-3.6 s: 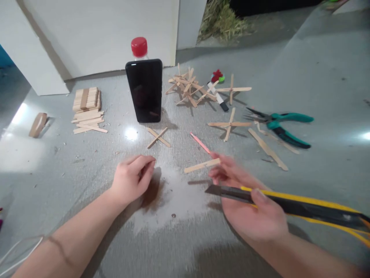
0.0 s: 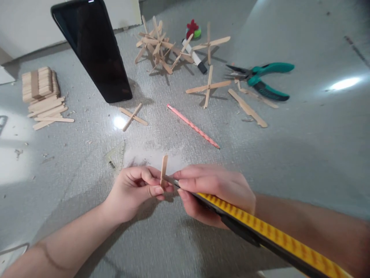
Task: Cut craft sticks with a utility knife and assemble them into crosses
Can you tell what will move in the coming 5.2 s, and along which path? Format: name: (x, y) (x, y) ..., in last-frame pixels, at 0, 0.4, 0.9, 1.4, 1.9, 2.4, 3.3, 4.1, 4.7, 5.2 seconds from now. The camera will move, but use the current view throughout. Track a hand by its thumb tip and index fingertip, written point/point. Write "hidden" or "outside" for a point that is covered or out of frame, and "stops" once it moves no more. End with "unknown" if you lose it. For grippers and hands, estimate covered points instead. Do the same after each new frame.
yellow and black utility knife: (254, 229) (266, 228) (266, 227) (245, 234) (252, 211) (230, 213) (219, 215) (211, 210) (211, 205) (196, 200)
notched wooden craft stick: (163, 176) (163, 173) (164, 173) (163, 174) (165, 169) (165, 165) (165, 166) (163, 167) (159, 163) (159, 164)
left hand: (167, 189)/(158, 193) (168, 185)/(161, 190) (168, 186)/(162, 190) (168, 185)/(162, 190) (166, 182)/(162, 187) (161, 176)/(162, 174) (162, 180)/(164, 174) (153, 178)/(164, 174) (146, 169)/(154, 172) (146, 171)/(151, 171)
right hand: (181, 191)/(175, 198) (182, 186)/(182, 186) (184, 189)/(182, 185) (179, 189)/(180, 196) (181, 182)/(178, 182) (177, 183)/(167, 184) (175, 182)/(165, 185) (172, 181)/(162, 182) (172, 178)/(163, 178) (166, 176)/(157, 175)

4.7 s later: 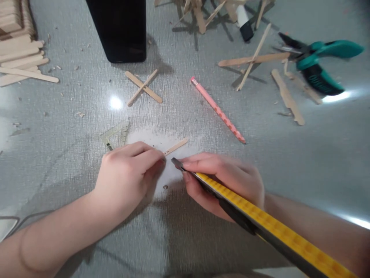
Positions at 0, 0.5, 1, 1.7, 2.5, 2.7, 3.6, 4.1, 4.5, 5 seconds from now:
yellow and black utility knife: (257, 220) (236, 211) (232, 212) (209, 218) (214, 222) (224, 226) (221, 235) (214, 238) (218, 238) (292, 221)
notched wooden craft stick: (170, 151) (170, 152) (169, 153) (169, 154) (170, 155) (172, 155) (172, 155) (172, 156) (173, 157) (175, 169)
left hand: (154, 157)/(162, 162) (151, 159)/(158, 160) (146, 163)/(158, 164) (150, 159)/(158, 160) (147, 166)/(154, 170) (148, 166)/(154, 171) (150, 167)/(154, 168) (156, 164)/(154, 171) (155, 164)/(155, 170) (158, 163)/(156, 171)
right hand: (188, 173)/(181, 172) (180, 169)/(173, 169) (179, 169)/(170, 169) (175, 170)/(169, 176) (175, 174)/(168, 175) (179, 175)/(172, 174) (175, 174)/(170, 176) (174, 173)/(171, 183) (175, 175)/(172, 181) (203, 166)/(208, 164)

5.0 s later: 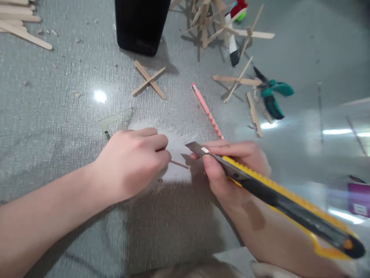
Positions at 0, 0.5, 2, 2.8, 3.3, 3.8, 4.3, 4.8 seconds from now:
yellow and black utility knife: (277, 199) (273, 192) (273, 176) (276, 176) (286, 156) (283, 147) (267, 147) (276, 159)
notched wooden craft stick: (173, 162) (170, 161) (175, 156) (179, 159) (177, 151) (187, 154) (195, 156) (185, 143)
left hand: (158, 155)/(154, 165) (158, 154)/(163, 164) (160, 158)/(164, 161) (163, 158)/(164, 159) (165, 145)/(163, 148) (171, 151)/(170, 154) (176, 157)/(181, 161) (179, 148)/(183, 160)
right hand: (203, 159)/(210, 156) (191, 163)/(190, 162) (196, 156)/(199, 154) (197, 155)/(200, 155) (223, 141)/(227, 140) (224, 138)/(229, 134) (230, 153)/(226, 142) (223, 161)/(226, 148)

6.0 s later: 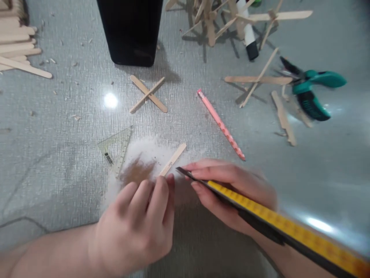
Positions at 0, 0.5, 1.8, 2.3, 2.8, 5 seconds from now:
yellow and black utility knife: (275, 224) (244, 209) hidden (214, 222) (215, 224) (255, 218)
left hand: (164, 188)/(167, 186) (164, 187)/(170, 181) (161, 192)/(168, 190) (168, 187)/(171, 183) (169, 188)/(171, 189) (162, 168)/(156, 184)
right hand: (192, 185)/(186, 176) (186, 180)/(175, 167) unknown

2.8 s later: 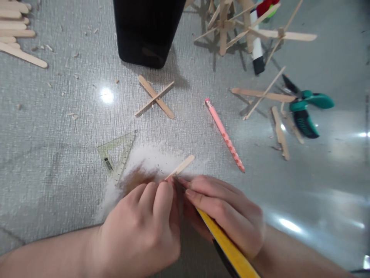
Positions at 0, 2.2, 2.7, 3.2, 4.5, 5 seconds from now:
yellow and black utility knife: (225, 246) (270, 243) (271, 244) (257, 247) (250, 242) (254, 243)
left hand: (173, 200)/(174, 200) (168, 179)/(158, 193) unknown
right hand: (190, 200)/(180, 199) (190, 190)/(186, 196) (191, 191)/(185, 198) (188, 194)/(183, 201) (188, 194)/(183, 201) (188, 199)/(184, 204)

